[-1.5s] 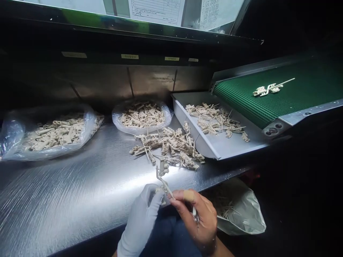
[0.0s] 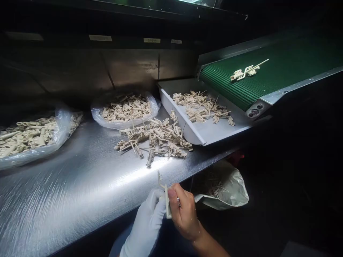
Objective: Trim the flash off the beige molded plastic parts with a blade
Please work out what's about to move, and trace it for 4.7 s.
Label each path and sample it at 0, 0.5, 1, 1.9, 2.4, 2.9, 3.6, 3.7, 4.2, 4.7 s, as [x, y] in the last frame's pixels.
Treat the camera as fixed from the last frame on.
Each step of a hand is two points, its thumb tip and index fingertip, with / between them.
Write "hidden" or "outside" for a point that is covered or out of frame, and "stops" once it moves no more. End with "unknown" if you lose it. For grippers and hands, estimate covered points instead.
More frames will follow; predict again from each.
white-handled trimming knife: [178, 203] [187, 195] hidden hidden hidden hidden hidden hidden [175, 190] hidden
beige molded plastic part: hidden [162, 192] [152, 194] [149, 193] [146, 189] [153, 198] [151, 197] stops
left hand: [166, 193]/[169, 204] [158, 185]/[162, 193] [156, 185]/[160, 195] [151, 183]/[155, 203] [147, 181]/[155, 199] [155, 194]/[158, 216] [151, 195]/[154, 211] [152, 195]/[153, 213] [151, 198]/[154, 207] [153, 195]/[152, 211]
right hand: [169, 190]/[170, 206] [190, 174]/[177, 179] [158, 205]/[149, 180] [151, 206]/[147, 177] [152, 203]/[145, 183] [158, 198]/[149, 179] [157, 195]/[151, 178] [157, 196]/[151, 179] [156, 194]/[149, 177] [157, 197]/[149, 179]

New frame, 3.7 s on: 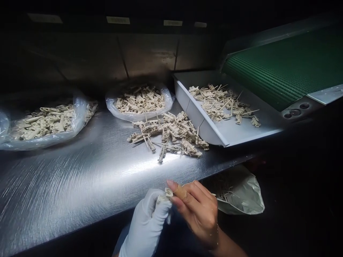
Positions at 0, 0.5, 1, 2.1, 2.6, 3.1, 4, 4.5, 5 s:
white-handled trimming knife: hidden [197, 196] hidden [187, 187] [182, 199] [187, 199] stops
beige molded plastic part: [165, 196] [164, 197] [166, 197] [163, 201] [161, 197] [161, 201] stops
left hand: [168, 196]/[168, 214] [166, 198]/[168, 208] [169, 196]/[167, 212] [160, 184]/[162, 221] [160, 193]/[163, 205] [161, 197]/[163, 213] [159, 200]/[164, 214] [159, 198]/[165, 212] [162, 202]/[165, 215]
right hand: [174, 197]/[169, 179] [174, 197]/[168, 177] [175, 200]/[167, 179] [178, 191]/[175, 170] [177, 201]/[164, 188] [174, 198]/[177, 200] [174, 201]/[178, 199] stops

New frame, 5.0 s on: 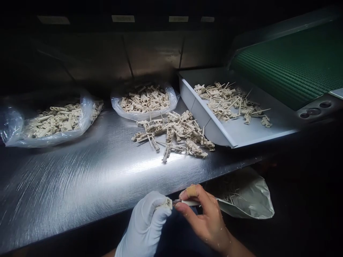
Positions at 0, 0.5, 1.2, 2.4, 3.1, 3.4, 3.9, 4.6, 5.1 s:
white-handled trimming knife: [191, 203] [191, 201] [195, 193] [224, 185] [191, 203] [187, 190] [196, 196] [195, 198] [193, 198]
beige molded plastic part: [166, 204] [164, 203] [161, 199] [161, 200] [161, 196] [161, 195] [163, 197] stops
left hand: [166, 203]/[169, 217] [163, 203]/[170, 212] [164, 195]/[166, 210] [164, 197]/[165, 210] unknown
right hand: [178, 203]/[181, 202] [178, 201]/[182, 201] [195, 195]/[183, 192] [186, 198]/[176, 199] [173, 205]/[165, 197] [179, 193]/[172, 178] [176, 197]/[169, 177] [174, 200]/[167, 181] [173, 202]/[165, 183]

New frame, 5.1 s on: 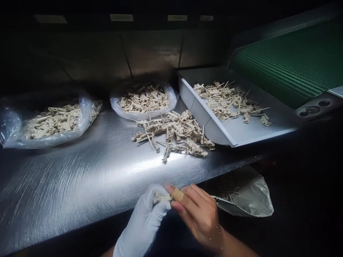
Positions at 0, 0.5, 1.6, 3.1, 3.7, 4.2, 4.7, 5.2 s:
white-handled trimming knife: [194, 198] [183, 185] [226, 196] [212, 217] [196, 188] [226, 192] [200, 196] [198, 202]
beige molded plastic part: [162, 198] [156, 199] [165, 206] [168, 193] [167, 192] [170, 194] [108, 144] [108, 144]
beige molded plastic part: hidden hidden hidden [151, 184] [150, 182] [150, 185] [160, 188] [170, 191]
left hand: [170, 196]/[168, 211] [164, 195]/[168, 194] [160, 201]/[165, 197] [161, 193]/[170, 187] [162, 190]/[169, 186] [163, 189]/[171, 187] [123, 167]/[119, 156] [177, 193]/[172, 182]
right hand: [174, 202]/[166, 183] [181, 187]/[171, 177] [184, 195]/[190, 207] [191, 197]/[188, 205] [185, 197]/[183, 180] [184, 189]/[188, 197] [187, 186]/[179, 190] [174, 199]/[175, 195]

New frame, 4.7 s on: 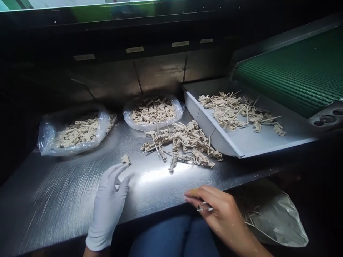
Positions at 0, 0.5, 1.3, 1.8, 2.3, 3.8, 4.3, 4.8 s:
white-handled trimming knife: [205, 208] [203, 214] hidden hidden hidden [205, 203] [201, 201] [188, 204]
beige molded plastic part: [166, 196] [175, 200] [172, 200] [171, 200] [177, 213] [173, 206] [173, 207] hidden
left hand: [133, 175]/[130, 164] [182, 203]/[177, 192] unknown
right hand: [192, 196]/[184, 200] [179, 208]/[180, 205] [175, 212]/[168, 186] [175, 210]/[168, 187] [185, 211]/[173, 189] [184, 206]/[177, 185] stops

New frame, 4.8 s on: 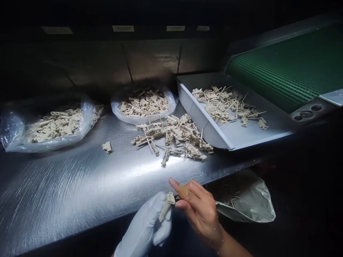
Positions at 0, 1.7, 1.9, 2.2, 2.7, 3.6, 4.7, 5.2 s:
white-handled trimming knife: [182, 198] [231, 199] [223, 197] [213, 194] [190, 192] [173, 197] [180, 202] [182, 200]
beige molded plastic part: hidden hidden [158, 206] [156, 209] [153, 207] [148, 208] [153, 206] [152, 206]
right hand: [177, 203]/[169, 179] [174, 212]/[174, 215] [178, 204]/[180, 217] [175, 194]/[183, 207] [177, 194]/[177, 200] [174, 201]/[166, 197] [167, 200]/[170, 202] [168, 202]/[174, 205]

